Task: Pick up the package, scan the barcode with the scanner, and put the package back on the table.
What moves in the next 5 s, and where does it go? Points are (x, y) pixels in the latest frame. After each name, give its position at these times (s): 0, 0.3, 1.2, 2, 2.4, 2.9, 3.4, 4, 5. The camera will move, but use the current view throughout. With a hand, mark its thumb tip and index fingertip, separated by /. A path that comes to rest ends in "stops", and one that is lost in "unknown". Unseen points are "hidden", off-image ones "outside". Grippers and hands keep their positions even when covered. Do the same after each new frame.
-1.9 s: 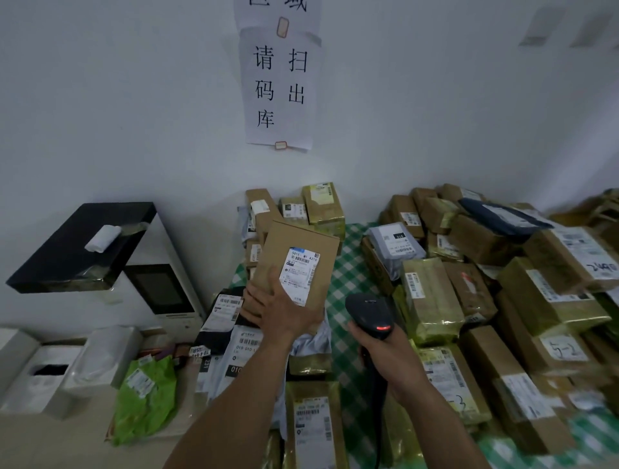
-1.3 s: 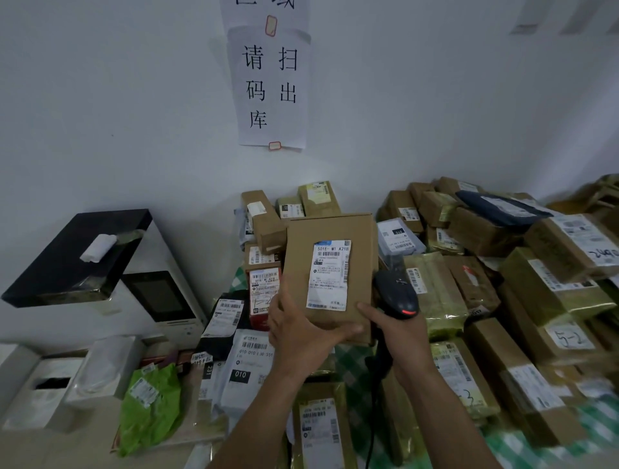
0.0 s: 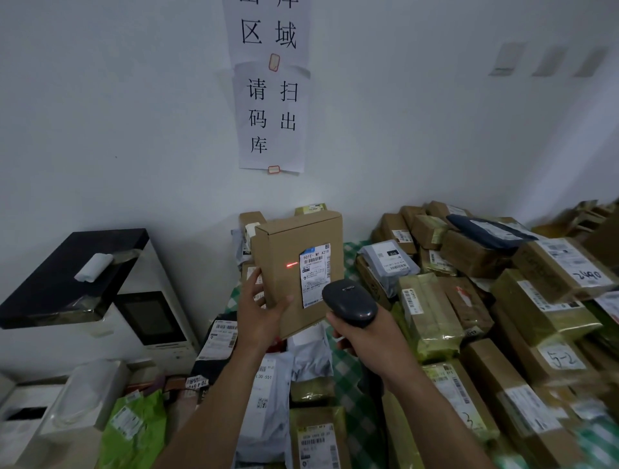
black handheld barcode scanner: (350, 304) (350, 303) (403, 339) (405, 356) (396, 361) (400, 363) (405, 349) (419, 341) (392, 337)
flat brown cardboard box: (300, 271) (297, 267) (371, 288) (379, 301) stops
white plastic mailer labeled 231: (309, 353) (309, 353) (309, 353) (309, 353) (321, 305) (321, 312) (367, 324) (376, 341) (348, 315)
left hand: (297, 293)/(263, 264) (294, 294)/(260, 265) (357, 316)/(339, 295) (360, 356)/(361, 349) (336, 336)/(318, 311) (335, 335)/(321, 312) (382, 367)/(341, 318) (357, 344)/(344, 321) (338, 322)/(321, 298)
right hand: (329, 315)/(334, 310) (330, 313)/(333, 312) (382, 341)/(388, 333) (386, 361)/(391, 362) (377, 368)/(382, 371) (379, 372)/(384, 364) (379, 349)/(389, 335) (386, 355)/(390, 339) (371, 347)/(372, 352)

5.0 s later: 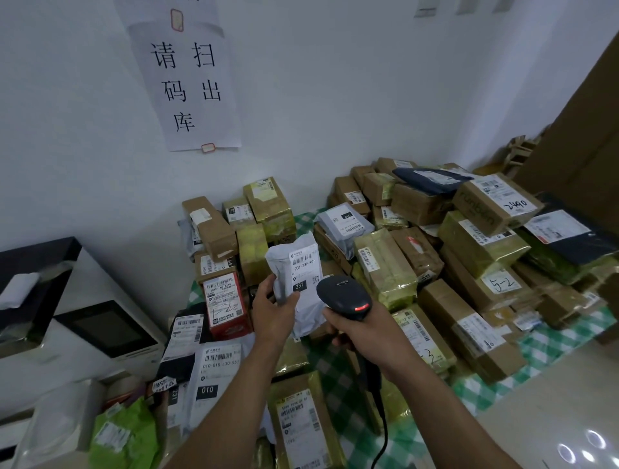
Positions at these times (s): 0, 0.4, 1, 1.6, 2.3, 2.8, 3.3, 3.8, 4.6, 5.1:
black handheld barcode scanner: (344, 298) (343, 298) (370, 299) (371, 296) (359, 317) (347, 350) (361, 351) (355, 372) (361, 339) (361, 303)
white plastic mailer labeled 231: (300, 285) (297, 286) (306, 286) (334, 286) stops
yellow-taped box with large white label: (304, 424) (304, 424) (304, 424) (304, 424) (304, 424) (309, 433) (319, 421) (320, 447) (311, 389) (307, 337)
left hand: (297, 294)/(277, 274) (295, 295)/(274, 274) (301, 288)/(287, 277) (333, 282)/(331, 282) (322, 355)/(318, 334) (328, 456)/(305, 362) (340, 426)/(333, 378) (347, 444)/(341, 408) (312, 346)/(304, 306) (290, 341)/(282, 305)
right hand: (325, 312)/(327, 317) (322, 310)/(325, 311) (347, 307)/(352, 298) (352, 302)/(355, 298) (340, 327)/(344, 325) (326, 363)/(330, 359) (340, 361)/(344, 359) (337, 389)/(341, 385) (338, 384)/(340, 341) (332, 323)/(331, 311)

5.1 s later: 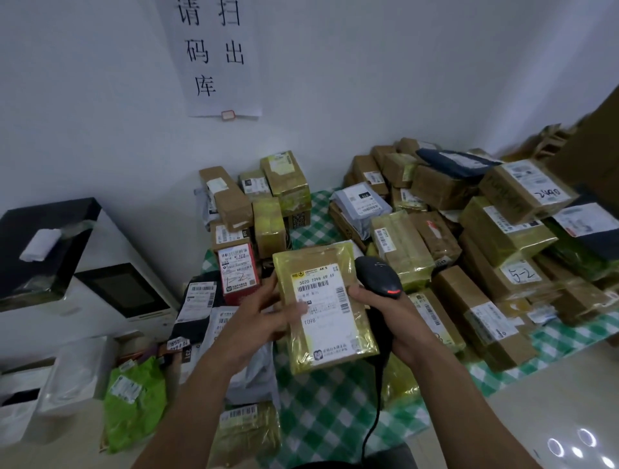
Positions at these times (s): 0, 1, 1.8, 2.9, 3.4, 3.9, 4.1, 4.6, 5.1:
black handheld barcode scanner: (378, 279) (325, 244) (339, 168) (370, 151) (364, 150) (350, 148) (351, 144) (349, 138) (346, 158)
yellow-taped box with large white label: (324, 307) (275, 223) (281, 192) (335, 174) stops
long yellow-taped box with yellowish label: (284, 173) (284, 173) (284, 173) (284, 173) (284, 173) (286, 172) (290, 163) (306, 139) (288, 177)
left hand: (305, 310)/(298, 275) (287, 237)/(231, 193) (290, 196)/(253, 178) (341, 168)/(331, 165) (344, 162)/(339, 161) (310, 170)/(270, 161) (313, 169)/(273, 159) (331, 175)/(283, 141) (278, 171)/(271, 166)
right hand: (349, 296)/(347, 285) (299, 258)/(305, 264) (314, 175)/(316, 176) (356, 152)/(357, 158) (349, 149)/(351, 154) (335, 149)/(337, 154) (335, 146)/(337, 150) (317, 143)/(329, 136) (313, 176)/(314, 164)

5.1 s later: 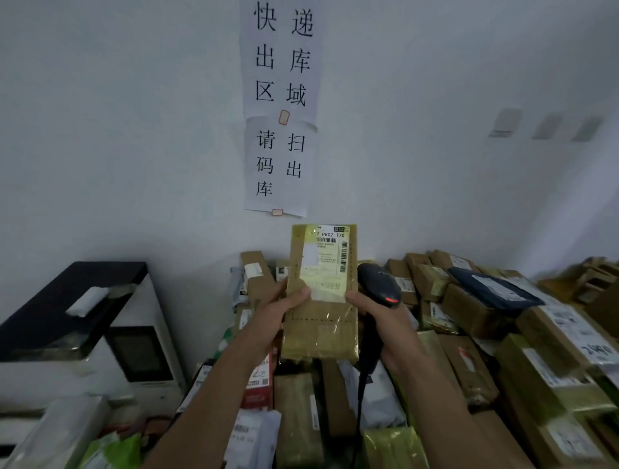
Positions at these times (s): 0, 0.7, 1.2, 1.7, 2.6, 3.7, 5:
black handheld barcode scanner: (379, 286) (326, 332) (321, 337) (336, 330) (397, 347) (371, 348) (344, 381)
long yellow-taped box with yellowish label: (322, 292) (257, 290) (251, 298) (262, 296) (372, 363) (372, 369) (372, 369)
yellow-taped box labeled 010: (295, 329) (295, 329) (295, 329) (295, 329) (295, 329) (315, 314) (302, 339)
left hand: (315, 290)/(308, 278) (259, 284)/(249, 247) (254, 296)/(245, 257) (261, 291)/(253, 259) (378, 349)/(365, 357) (317, 336)/(301, 305) (310, 367)/(276, 325)
right hand: (346, 299)/(348, 284) (302, 355)/(317, 322) (297, 363)/(312, 331) (312, 350)/(324, 328) (375, 351)/(381, 346) (351, 352)/(356, 358) (321, 396)/(331, 370)

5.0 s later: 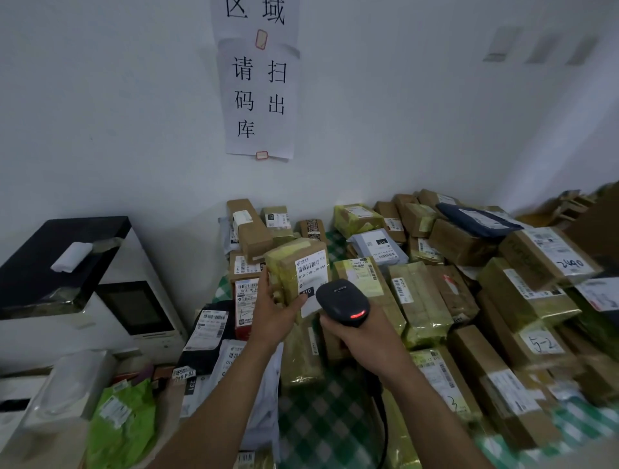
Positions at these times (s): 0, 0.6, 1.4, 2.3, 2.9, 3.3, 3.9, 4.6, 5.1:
black handheld barcode scanner: (343, 304) (345, 305) (377, 281) (479, 360) (408, 316) (346, 234) (346, 240) (354, 230) (345, 249)
yellow-taped box labeled 010: (299, 275) (297, 275) (321, 272) (444, 374) (460, 367) stops
small brown box with patterned tape: (311, 230) (311, 230) (311, 230) (311, 230) (311, 230) (311, 230) (314, 228) (320, 211) (308, 248)
left hand: (309, 298)/(272, 262) (305, 296)/(271, 261) (330, 279)/(295, 250) (453, 400)/(457, 391) (356, 324)/(352, 313) (312, 250)/(308, 241) (331, 244)/(313, 234) (322, 228)/(301, 220) (313, 276)/(281, 251)
right hand: (323, 318)/(330, 296) (323, 318)/(329, 308) (353, 291)/(362, 280) (449, 365)/(465, 363) (384, 324)/(396, 311) (328, 240)/(334, 235) (335, 240)/(337, 246) (339, 230)/(340, 236) (325, 251)/(337, 240)

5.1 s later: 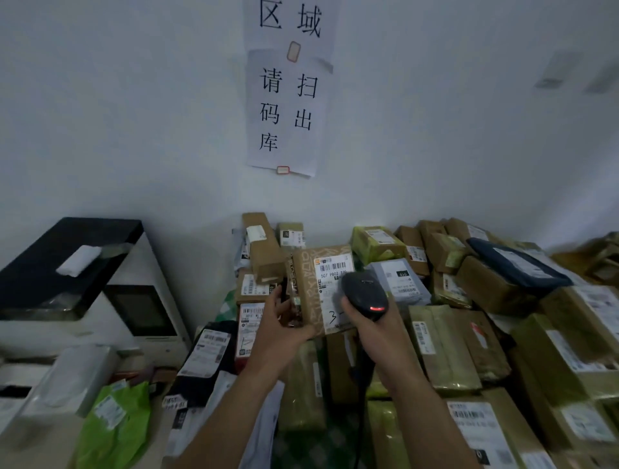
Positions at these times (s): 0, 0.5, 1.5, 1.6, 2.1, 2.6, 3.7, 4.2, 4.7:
black handheld barcode scanner: (365, 295) (349, 317) (336, 322) (336, 321) (371, 285) (370, 289) (366, 287) stops
small brown box with patterned tape: (322, 289) (293, 305) (281, 301) (282, 299) (321, 253) (342, 264) (357, 269) stops
small narrow olive-taped box: (291, 238) (291, 238) (291, 238) (291, 238) (291, 238) (291, 238) (291, 238) (295, 237) (318, 236)
left hand: (324, 320)/(291, 285) (301, 315)/(270, 291) (289, 311)/(258, 289) (290, 310)/(259, 288) (332, 260)/(297, 255) (361, 276)/(331, 278) (328, 306)/(302, 285) (316, 245)/(294, 233) (332, 254)/(309, 239)
right hand: (341, 296)/(356, 282) (322, 323)/(338, 303) (313, 331)/(319, 323) (314, 330)/(318, 322) (350, 281)/(357, 277) (354, 285)/(356, 286) (351, 286)/(354, 291) (349, 287)/(350, 293) (349, 285)/(350, 288)

